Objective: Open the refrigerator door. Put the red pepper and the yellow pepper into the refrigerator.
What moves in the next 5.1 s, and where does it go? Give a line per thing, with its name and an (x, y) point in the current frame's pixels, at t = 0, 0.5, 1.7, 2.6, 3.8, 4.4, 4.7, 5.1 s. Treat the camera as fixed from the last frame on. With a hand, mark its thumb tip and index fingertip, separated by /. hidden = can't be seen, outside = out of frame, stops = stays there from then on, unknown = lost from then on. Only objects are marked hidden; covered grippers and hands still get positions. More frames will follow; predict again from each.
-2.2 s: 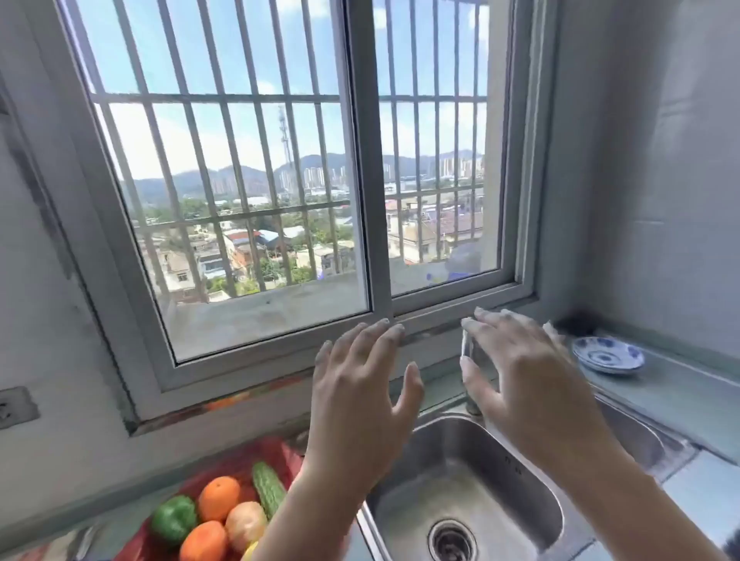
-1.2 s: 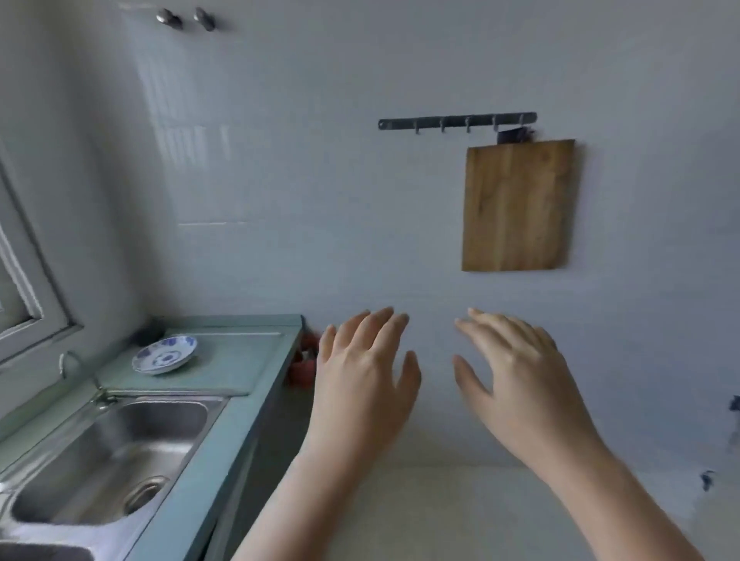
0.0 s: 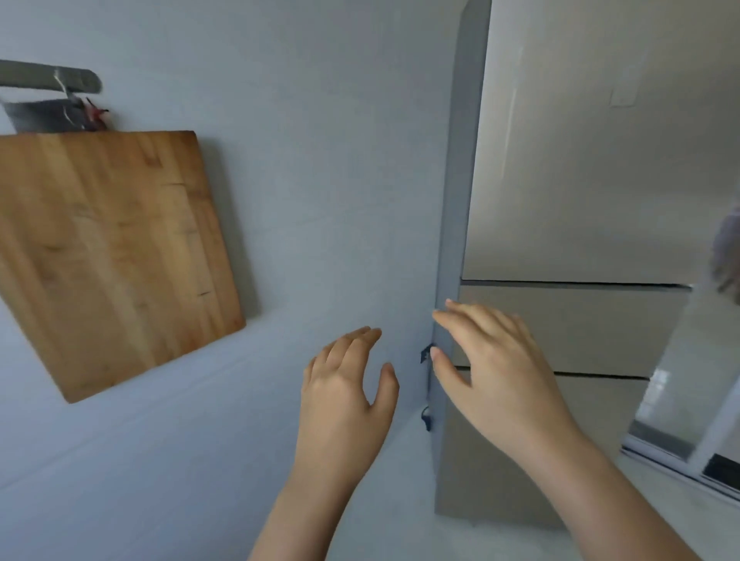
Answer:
upper refrigerator door: (601, 139) (601, 139) (551, 158) (545, 178) (608, 176) (665, 185) (731, 190) outside
left hand: (389, 364)/(382, 330) (392, 312)/(392, 293) (469, 238)/(470, 227) (483, 259)/(484, 242) (513, 276)/(529, 269) (571, 278)/(587, 268) (637, 295)/(655, 284) outside
right hand: (439, 343)/(440, 322) (432, 289)/(436, 279) (477, 242)/(481, 239) (485, 263)/(497, 254) (532, 277)/(555, 270) (580, 287)/(601, 259) (651, 305)/(679, 276) outside

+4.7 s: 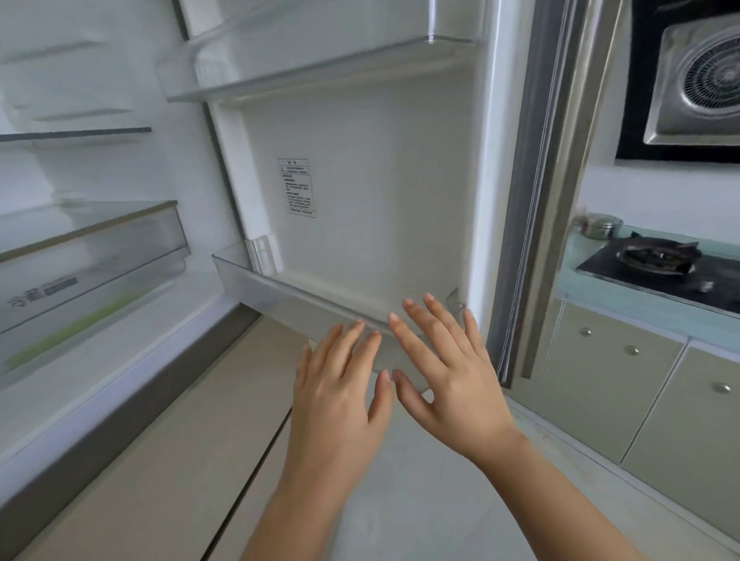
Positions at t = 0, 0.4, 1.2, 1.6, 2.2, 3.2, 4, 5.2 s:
upper refrigerator door: (368, 179) (407, 153) (376, 145) (370, 148) (427, 161) hidden hidden hidden
left hand: (382, 369)/(374, 334) (454, 309)/(446, 285) (455, 227)/(451, 214) (447, 217)/(444, 209) (521, 218)/(527, 209) outside unknown
right hand: (392, 364)/(391, 310) (470, 297)/(471, 261) (465, 229)/(468, 209) (452, 211)/(453, 197) (539, 225)/(547, 217) outside unknown

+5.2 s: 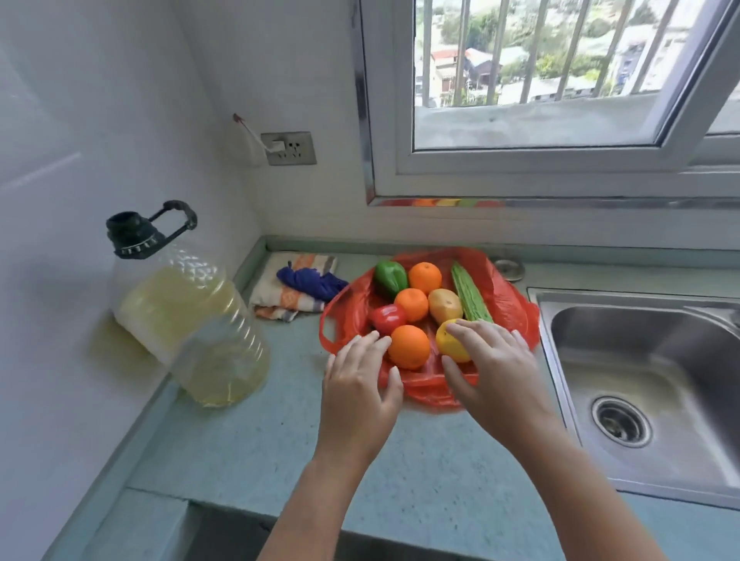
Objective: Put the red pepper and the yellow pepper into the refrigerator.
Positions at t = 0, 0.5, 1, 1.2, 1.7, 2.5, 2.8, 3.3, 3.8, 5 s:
red bell pepper: (386, 319) (386, 319) (386, 319) (392, 317) (387, 319) (381, 308) (393, 287) (541, 318) outside hidden
round yellow pepper (apple-like): (453, 340) (453, 340) (453, 340) (453, 339) (445, 350) (450, 331) (468, 317) (659, 374) hidden hidden
left hand: (395, 366)/(389, 339) (384, 309)/(385, 301) (398, 311)/(395, 298) (397, 314)/(393, 300) (393, 317)/(384, 298) (389, 310)/(378, 290) (407, 295)/(395, 264) (552, 335)/(549, 289) outside unknown
right hand: (443, 357)/(445, 330) (440, 324)/(450, 308) (457, 326)/(467, 313) (453, 328)/(462, 318) (436, 340)/(455, 324) (433, 330)/(454, 302) (448, 321)/(476, 285) (624, 376)/(698, 335) unknown

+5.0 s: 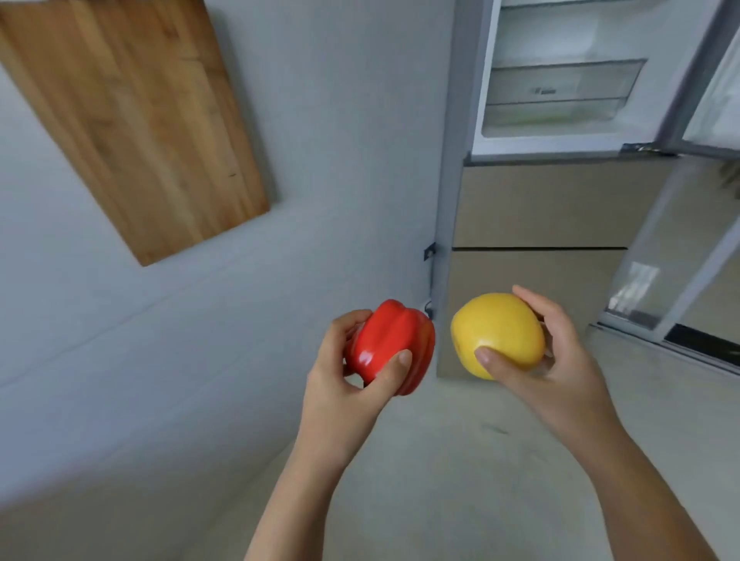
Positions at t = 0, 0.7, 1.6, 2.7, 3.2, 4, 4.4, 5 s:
red bell pepper: (391, 347) (551, 184) (522, 107) (552, 40) (542, 45) (539, 45) (557, 23) (557, 23)
round yellow pepper (apple-like): (497, 335) (602, 195) (568, 113) (588, 40) (575, 38) (580, 26) outside outside
left hand: (409, 360)/(381, 319) (566, 182)/(541, 170) (527, 105)/(517, 98) (562, 37)/(549, 25) (549, 42)/(547, 27) (544, 40)/(542, 22) (559, 25)/(560, 18) (552, 9)/(547, 0)
right hand: (479, 359)/(511, 288) (592, 195)/(617, 163) (556, 111)/(581, 90) (579, 47)/(596, 16) (569, 43)/(579, 19) (572, 35)/(583, 4) (585, 5)/outside outside

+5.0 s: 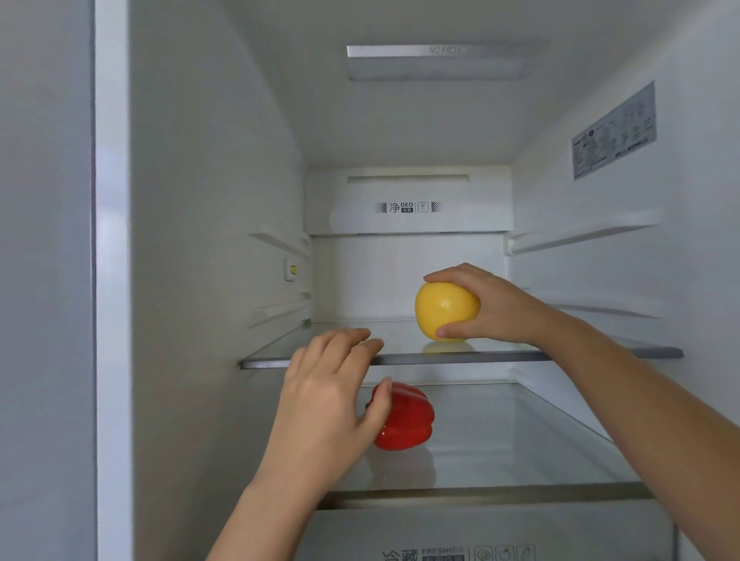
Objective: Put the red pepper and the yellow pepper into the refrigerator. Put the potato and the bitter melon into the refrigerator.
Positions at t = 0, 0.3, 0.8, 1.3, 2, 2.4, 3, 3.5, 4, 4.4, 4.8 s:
left hand: (383, 378)/(377, 349) (381, 379)/(372, 347) (383, 388)/(368, 354) (299, 545)/(284, 477) unknown
right hand: (435, 332)/(422, 276) (429, 325)/(418, 270) (442, 320)/(436, 285) (352, 506)/(344, 444) unknown

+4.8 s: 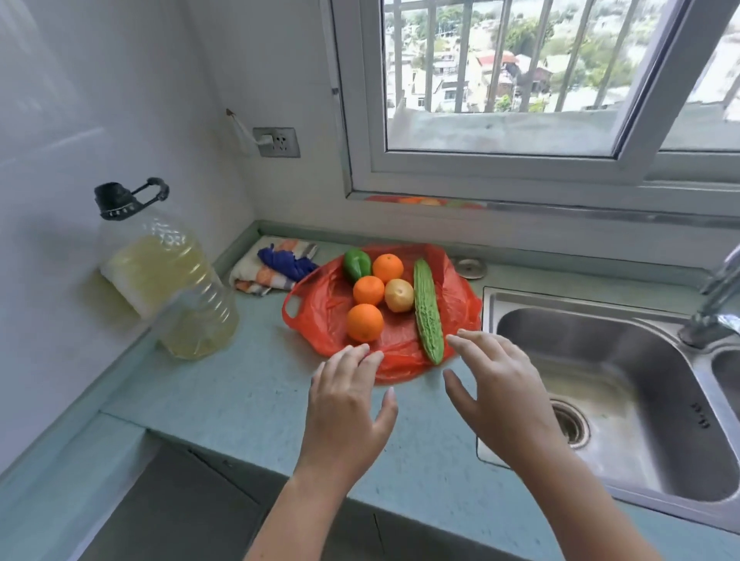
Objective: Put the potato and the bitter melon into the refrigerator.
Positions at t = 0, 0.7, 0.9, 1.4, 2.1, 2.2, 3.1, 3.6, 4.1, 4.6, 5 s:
potato: (399, 295) (399, 295) (399, 295) (401, 294) (401, 295) (401, 294) (395, 311) (403, 288) (464, 288) outside hidden
green bitter melon: (428, 310) (428, 310) (428, 310) (425, 306) (425, 310) (426, 309) (423, 319) (430, 309) (508, 329) outside hidden
left hand: (390, 388)/(379, 354) (388, 291)/(386, 284) (397, 299)/(398, 281) (404, 300)/(406, 275) (405, 302)/(408, 272) (405, 301)/(409, 274) (403, 321)/(408, 292) (412, 295)/(411, 266) (470, 297)/(482, 267) outside unknown
right hand: (449, 371)/(452, 339) (416, 301)/(425, 285) (420, 297)/(429, 280) (416, 308)/(428, 290) (414, 312)/(428, 289) (414, 311)/(428, 288) (411, 320)/(425, 296) (419, 311)/(434, 284) (489, 329)/(520, 294) outside unknown

